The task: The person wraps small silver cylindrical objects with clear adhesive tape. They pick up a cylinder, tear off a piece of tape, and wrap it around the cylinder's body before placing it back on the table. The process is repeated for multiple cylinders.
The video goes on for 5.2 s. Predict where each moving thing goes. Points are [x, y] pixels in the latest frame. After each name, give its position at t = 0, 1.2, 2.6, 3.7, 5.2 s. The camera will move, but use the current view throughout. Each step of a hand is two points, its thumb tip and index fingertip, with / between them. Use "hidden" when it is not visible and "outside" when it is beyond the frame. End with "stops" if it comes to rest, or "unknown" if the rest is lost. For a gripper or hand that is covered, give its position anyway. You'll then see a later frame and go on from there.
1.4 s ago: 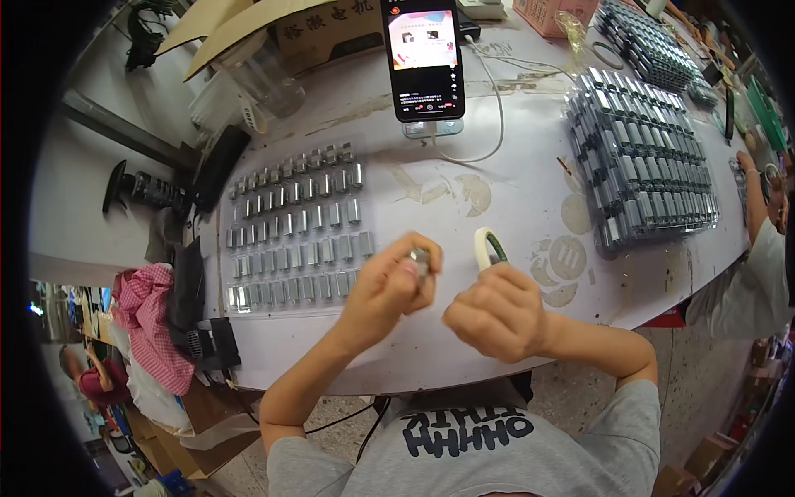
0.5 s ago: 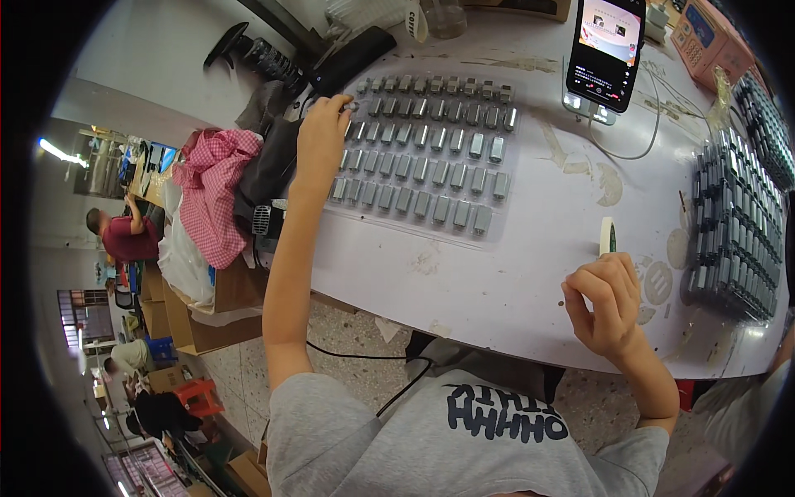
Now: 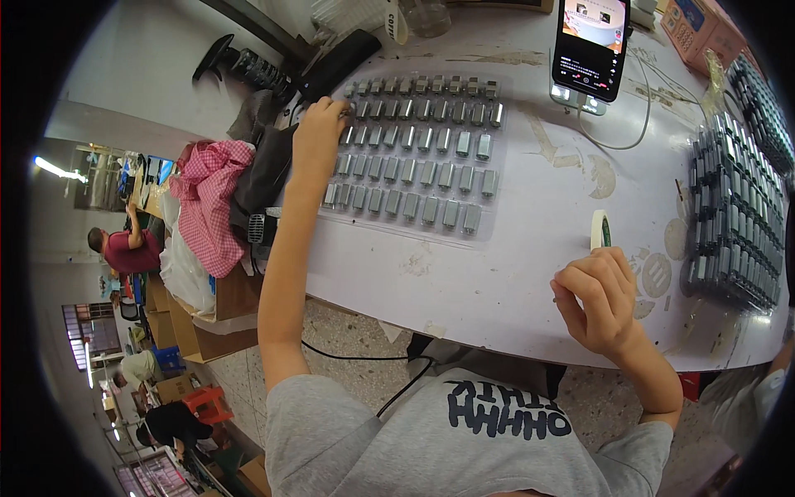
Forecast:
roll of adhesive tape: [601, 234] [608, 225] [707, 349] [703, 449] [739, 352]
small silver cylinder: [347, 111] [393, 104] hidden hidden hidden
left hand: [345, 121]/[345, 110] [566, 248]/[569, 233] [474, 295]/[451, 296] [473, 207]/[453, 217] [568, 317]/[578, 322]
right hand: [556, 278]/[565, 277] [576, 256]/[650, 214] [722, 356]/[722, 343] [711, 450]/[710, 432] unknown

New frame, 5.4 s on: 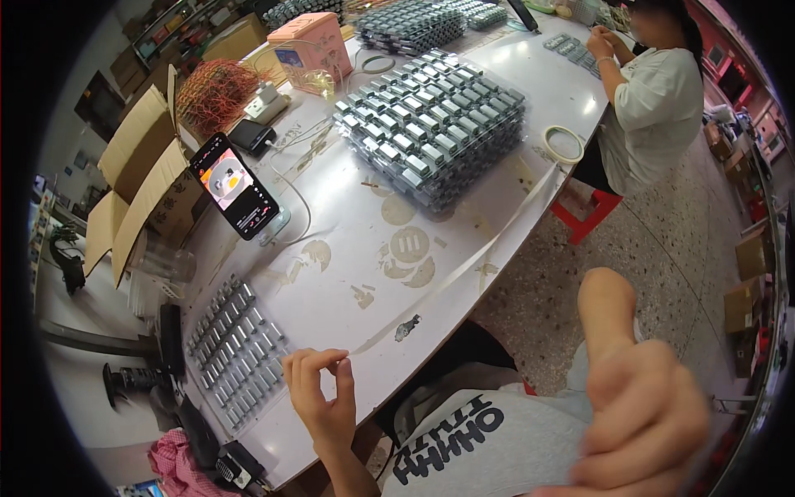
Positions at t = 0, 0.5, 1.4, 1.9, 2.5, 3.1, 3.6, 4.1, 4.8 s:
small silver cylinder: hidden hidden hidden hidden hidden hidden hidden [296, 282] [298, 306]
left hand: [341, 360]/[340, 357] [346, 347]/[346, 341] [311, 347]/[287, 318] [216, 371]/[201, 362] [196, 356]/[198, 342] [207, 352]/[197, 345] [200, 350]/[192, 346] [299, 294]/[290, 270] [311, 314]/[286, 291]
right hand: outside outside [325, 354]/[329, 339] [329, 309]/[328, 304] [338, 299]/[337, 294] [329, 301]/[331, 295] [326, 310]/[328, 304] [319, 270]/[319, 273] [316, 302]/[324, 305]

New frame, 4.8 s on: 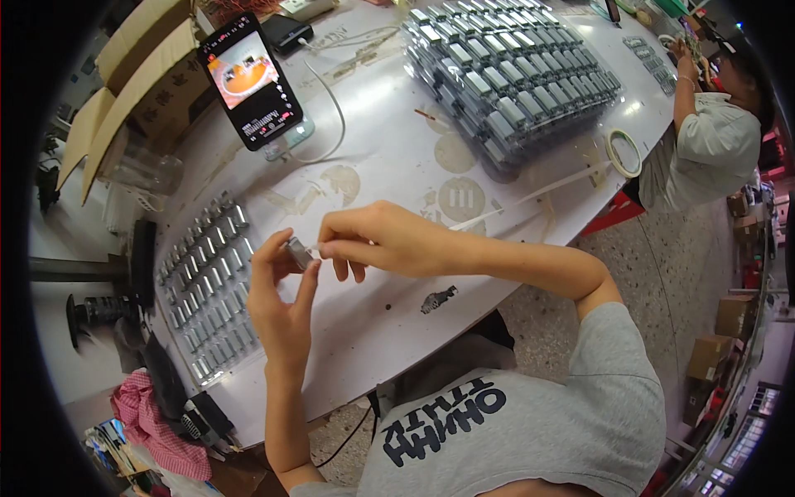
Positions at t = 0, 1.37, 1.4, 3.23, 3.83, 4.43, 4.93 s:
small silver cylinder: [299, 253] [292, 251] [291, 251] [291, 248] [298, 252] [304, 256] [279, 264]
right hand: [328, 255]/[335, 259] [504, 213]/[508, 210] [505, 213]/[509, 210] [524, 188]/[524, 187] [526, 183]/[530, 184] [463, 226]/[464, 219] [312, 230]/[318, 235]

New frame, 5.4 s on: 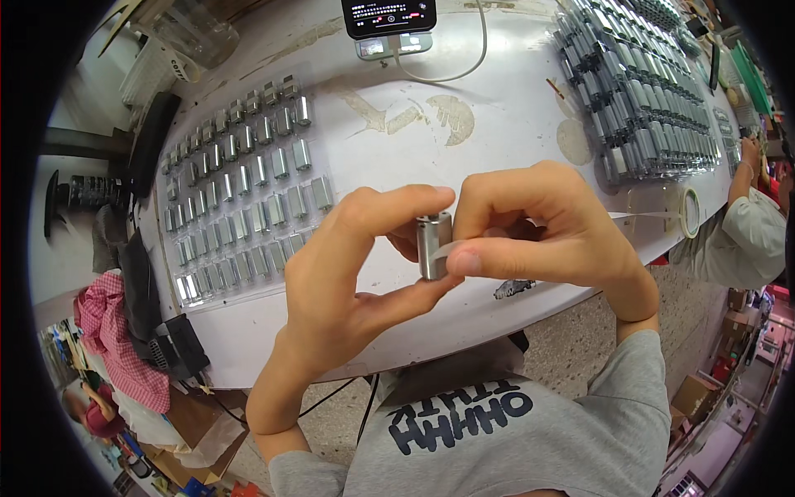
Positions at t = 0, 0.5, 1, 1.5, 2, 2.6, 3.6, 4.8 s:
small silver cylinder: [434, 246] [431, 244] [448, 245] [465, 246] [376, 219] hidden [370, 252] [420, 227]
left hand: [451, 266]/[443, 191] [449, 267]/[444, 186] [446, 263]/[459, 202] [463, 288]/[437, 190] [370, 240]/[350, 168] [384, 233]/[387, 187] [352, 272]/[330, 200] [417, 253]/[410, 186]
right hand: [459, 261]/[480, 267] [449, 264]/[480, 268] [438, 248]/[464, 241] [457, 251]/[447, 221] [409, 256]/[411, 208] [397, 232]/[424, 213] [414, 264]/[417, 275] [473, 226]/[476, 219]

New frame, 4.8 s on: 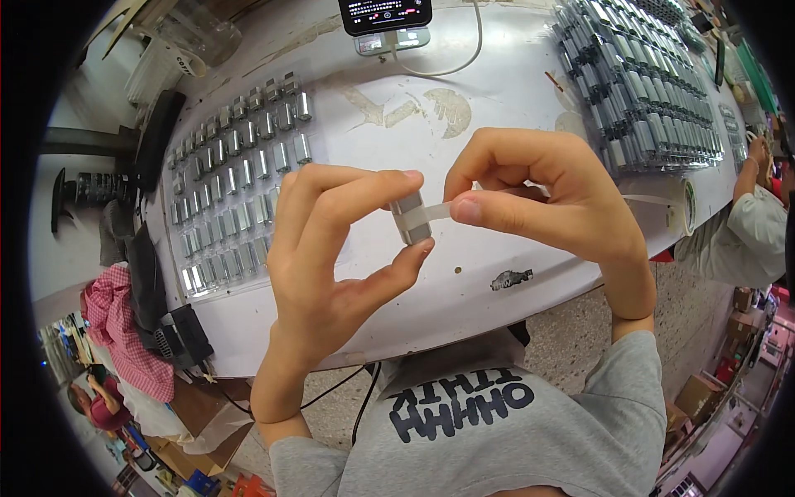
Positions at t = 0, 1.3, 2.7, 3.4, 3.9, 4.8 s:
small silver cylinder: [411, 216] [409, 240] [406, 207] [399, 214] [398, 224] [429, 212]
left hand: [410, 243]/[399, 176] [431, 260]/[409, 192] [412, 235]/[400, 175] [413, 257]/[363, 178] [413, 264]/[365, 191] [444, 256]/[414, 170]
right hand: [461, 214]/[466, 209] [453, 228]/[458, 220] [415, 217]/[433, 212] [445, 217]/[463, 223] [447, 225]/[473, 234] [429, 215]/[438, 240]

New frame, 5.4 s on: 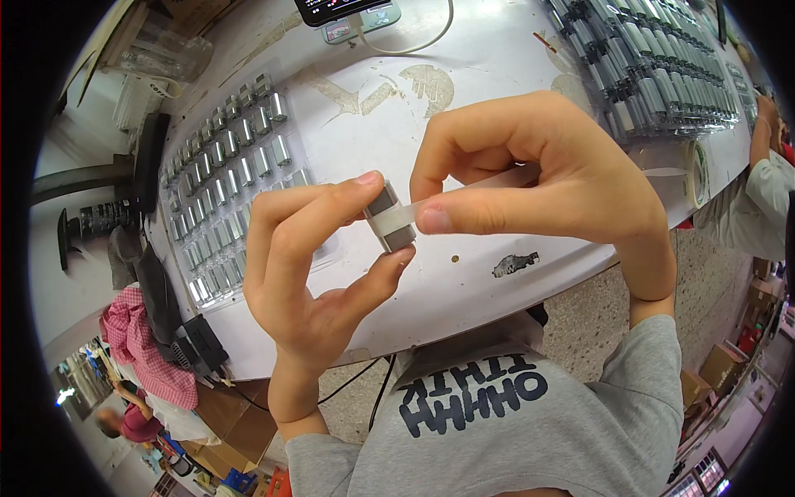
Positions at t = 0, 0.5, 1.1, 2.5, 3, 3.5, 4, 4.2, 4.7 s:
small silver cylinder: [389, 217] [379, 214] [400, 210] [178, 200] [179, 198] hidden hidden hidden hidden
left hand: [406, 245]/[369, 178] [399, 244]/[354, 178] [418, 258]/[377, 173] [184, 206]/[175, 198] [175, 199]/[170, 189] [183, 183]/[179, 179] [182, 192]/[177, 193] [181, 202]/[175, 192] [193, 189]/[183, 175]
right hand: [433, 224]/[449, 215] [428, 209]/[440, 201] [431, 209]/[439, 201] [423, 198]/[419, 203] [418, 199]/[416, 200] [418, 204]/[420, 203] [417, 194]/[419, 191] [418, 172]/[417, 164] [423, 159]/[406, 148]

